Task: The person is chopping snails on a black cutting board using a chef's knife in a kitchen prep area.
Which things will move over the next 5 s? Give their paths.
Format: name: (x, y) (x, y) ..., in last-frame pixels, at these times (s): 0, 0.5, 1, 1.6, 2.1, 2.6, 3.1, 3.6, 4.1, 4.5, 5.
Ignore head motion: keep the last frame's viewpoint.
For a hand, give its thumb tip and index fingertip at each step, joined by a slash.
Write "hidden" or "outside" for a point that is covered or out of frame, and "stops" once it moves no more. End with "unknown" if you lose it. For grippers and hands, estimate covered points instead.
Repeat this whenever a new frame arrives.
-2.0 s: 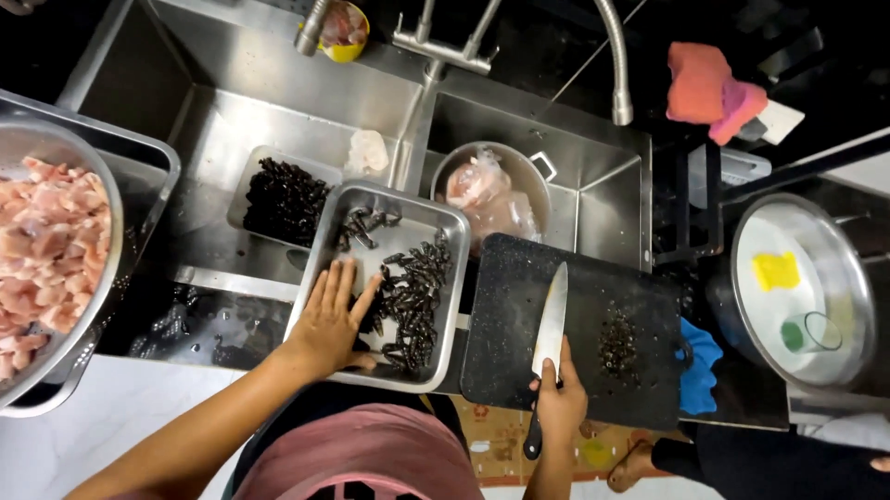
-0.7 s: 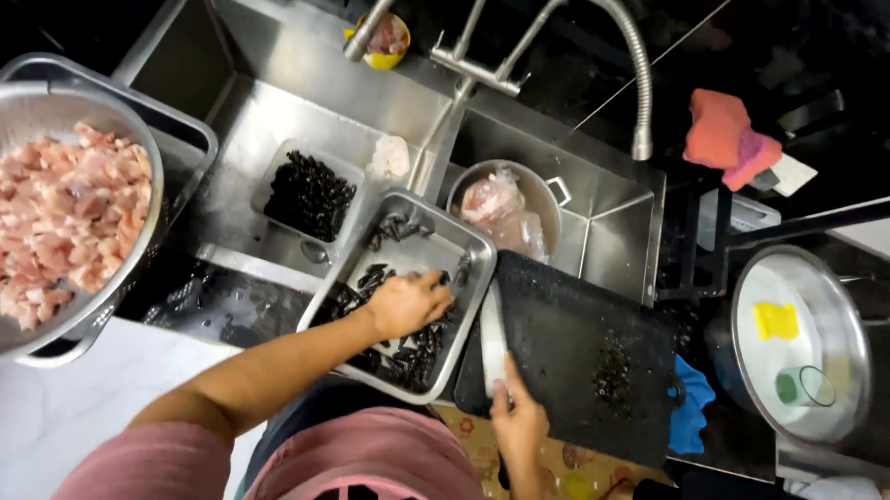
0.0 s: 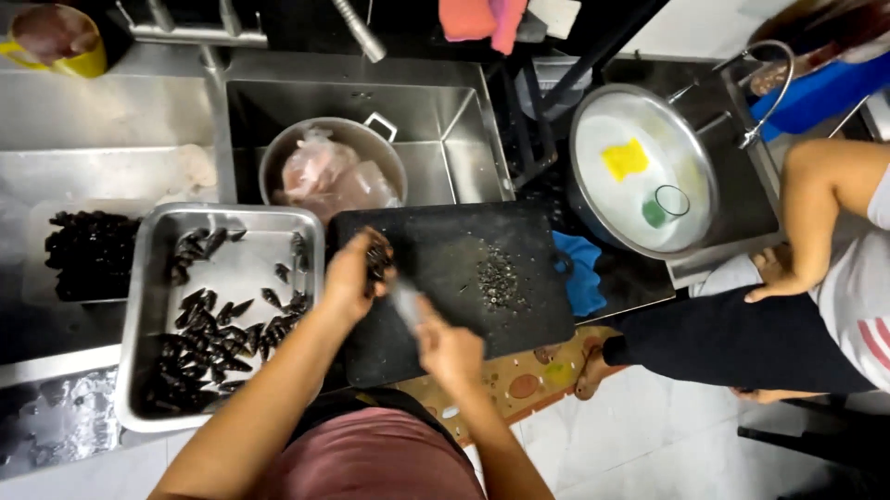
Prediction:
chef's knife with black handle: (414, 314) (494, 285) (481, 283) (483, 255) (473, 278) (486, 268) (469, 270) (471, 246) (469, 250) (468, 280) (465, 273)
handful of black snails: (377, 260) (435, 293) (399, 262) stops
left hand: (375, 230)/(384, 243) (450, 302)/(451, 267) (470, 295)/(466, 282) (458, 296)/(457, 250) (458, 298)/(457, 254) (456, 284)/(450, 259) (426, 325)/(423, 320) (428, 336)/(425, 316) (418, 285)/(422, 266) (448, 295)/(453, 273) (450, 286)/(446, 255)
right hand: (422, 327)/(417, 313) (500, 307)/(504, 275) (489, 310)/(492, 277) (488, 288)/(492, 253) (478, 290)/(480, 261) (488, 290)/(495, 260) (473, 286)/(484, 259) (474, 261)/(487, 235) (473, 267)/(482, 241) (473, 300)/(482, 272) (468, 300)/(474, 268)

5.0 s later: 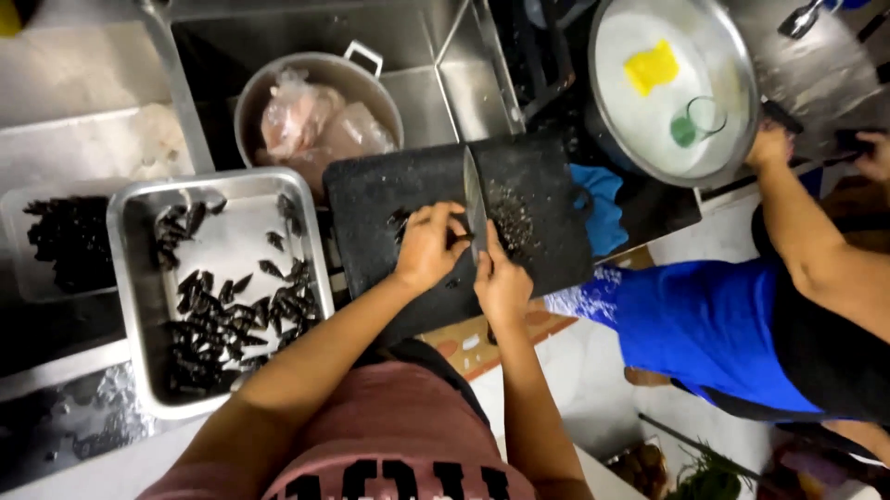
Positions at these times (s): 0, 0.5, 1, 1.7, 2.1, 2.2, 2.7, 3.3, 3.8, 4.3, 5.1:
chef's knife with black handle: (478, 232) (480, 245) (481, 245) (482, 226) (499, 223) (497, 228) (488, 219) (475, 233) (483, 237) (509, 253) (506, 259)
left hand: (464, 247)/(457, 215) (454, 247)/(452, 237) (454, 245)/(451, 238) (469, 254)/(467, 231) (455, 246)/(472, 243) (460, 240)/(470, 233) (465, 257)/(463, 248) (468, 254)/(461, 248) (469, 252)/(464, 247) (510, 262)/(503, 260) (454, 286)/(447, 278)
right hand: (484, 260)/(488, 226) (486, 264)/(491, 231) (486, 264)/(494, 234) (489, 241)/(501, 211) (506, 239)/(515, 210) (504, 244)/(514, 216) (492, 250)/(502, 220) (479, 254)/(488, 221) (488, 258)/(490, 229) (513, 276)/(524, 247) (508, 278)/(520, 249)

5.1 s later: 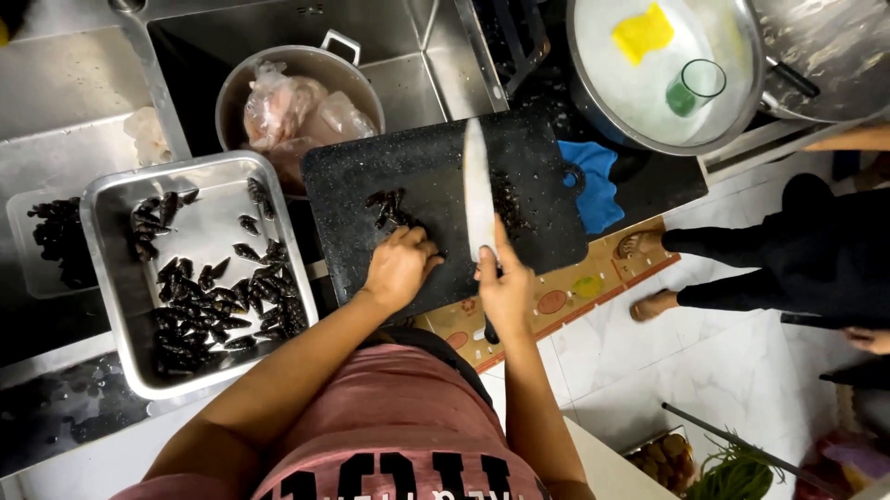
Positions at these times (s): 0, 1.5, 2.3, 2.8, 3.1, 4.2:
chef's knife with black handle: (481, 229) (455, 242) (441, 246) (442, 246) (444, 248) (494, 258)
left hand: (438, 262)/(430, 255) (408, 288)/(399, 266) outside (371, 257)/(366, 238) (379, 251)/(374, 232) (430, 266)/(418, 248)
right hand: (485, 250)/(495, 218) (460, 262)/(466, 231) (448, 260)/(456, 232) (450, 262)/(456, 233) (452, 263)/(458, 233) (498, 270)/(512, 248)

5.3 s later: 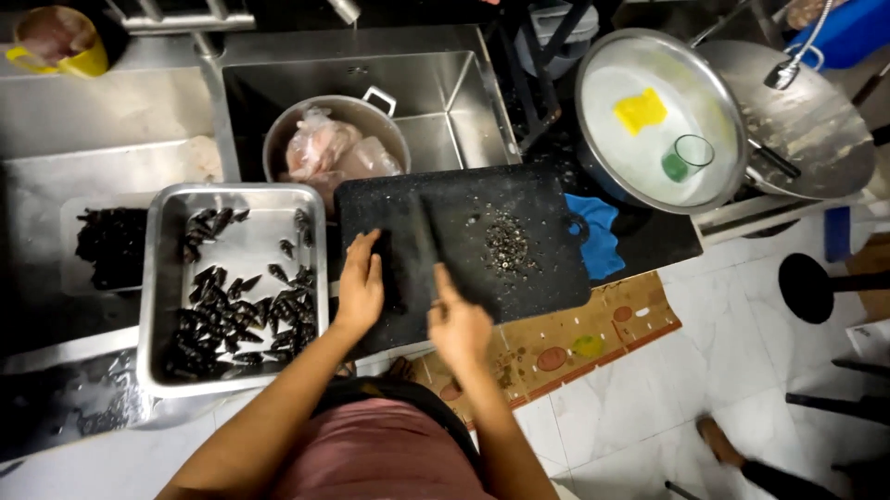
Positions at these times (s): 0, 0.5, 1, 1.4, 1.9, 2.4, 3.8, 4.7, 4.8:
chef's knife with black handle: (431, 271) (451, 282) (440, 257) (424, 251) (431, 253) (434, 256) (426, 263) (443, 263) (445, 263)
handful of black snails: (385, 272) (392, 268) (361, 271) stops
left hand: (373, 256)/(379, 233) (409, 243)/(404, 233) (417, 266)/(416, 252) (417, 263)/(413, 256) (388, 271)/(391, 253) (394, 301)/(396, 296) (421, 274)/(413, 264) (374, 269)/(371, 264) (396, 275)/(392, 270)
right hand: (433, 309)/(433, 267) (451, 306)/(456, 268) (445, 288)/(448, 250) (433, 271)/(429, 236) (435, 274)/(440, 239) (437, 276)/(441, 240) (431, 284)/(430, 246) (447, 279)/(453, 249) (448, 280)/(455, 250)

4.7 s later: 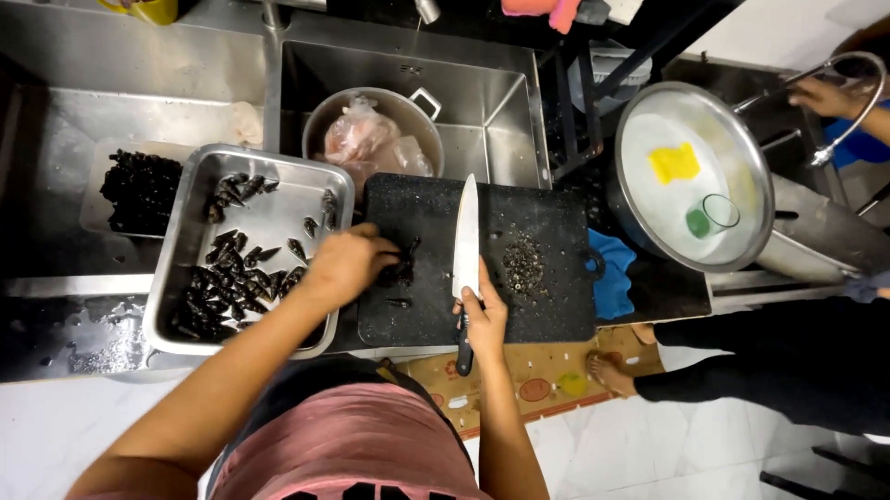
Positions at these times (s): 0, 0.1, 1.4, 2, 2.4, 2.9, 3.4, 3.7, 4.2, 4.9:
chef's knife with black handle: (466, 272) (468, 272) (455, 270) (519, 285) (511, 274) (472, 270) (484, 274) (509, 280) (474, 262) (459, 274)
left hand: (398, 264)/(396, 259) (418, 275)/(415, 269) (438, 276)/(437, 272) (432, 248)/(424, 239) (463, 283)/(465, 278) (462, 283)/(463, 278) (408, 266)/(413, 266) (409, 316)/(404, 304) (449, 298)/(443, 294) (452, 295)/(443, 292)
right hand: (466, 289)/(478, 260) (467, 290)/(480, 262) (459, 294)/(461, 257) (520, 304)/(529, 270) (509, 294)/(522, 263) (477, 287)/(481, 250) (485, 286)/(492, 256) (509, 291)/(518, 262) (479, 290)/(478, 256) (470, 302)/(468, 264)

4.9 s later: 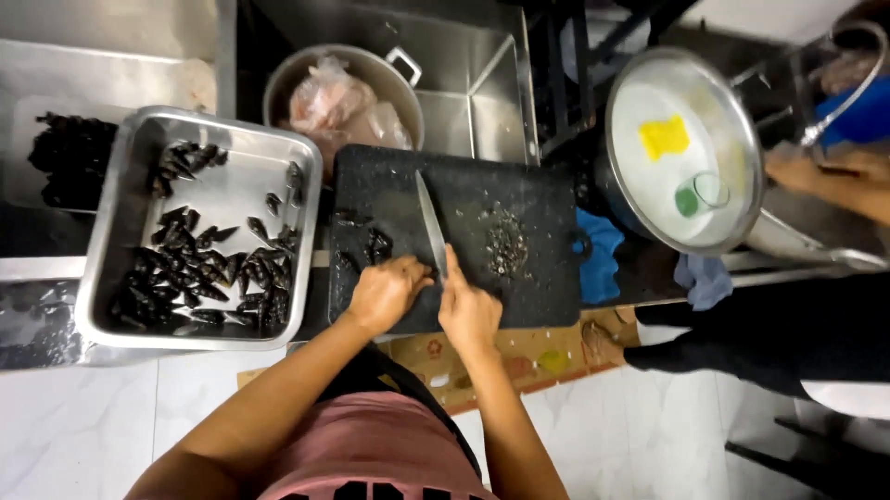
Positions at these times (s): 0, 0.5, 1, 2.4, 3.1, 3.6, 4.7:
chef's knife with black handle: (439, 256) (452, 266) (458, 270) (455, 262) (465, 263) (455, 270) (466, 262)
left hand: (432, 278)/(423, 275) (346, 173)/(361, 201) (377, 216)/(365, 217) (436, 275)/(432, 268) (437, 275)/(432, 270) (436, 269)/(432, 261) (433, 244)/(440, 235)
right hand: (451, 285)/(449, 244) (456, 286)/(459, 251) (464, 285)/(467, 251) (460, 277)/(461, 244) (472, 281)/(477, 247) (461, 288)/(466, 251) (465, 283)/(480, 248)

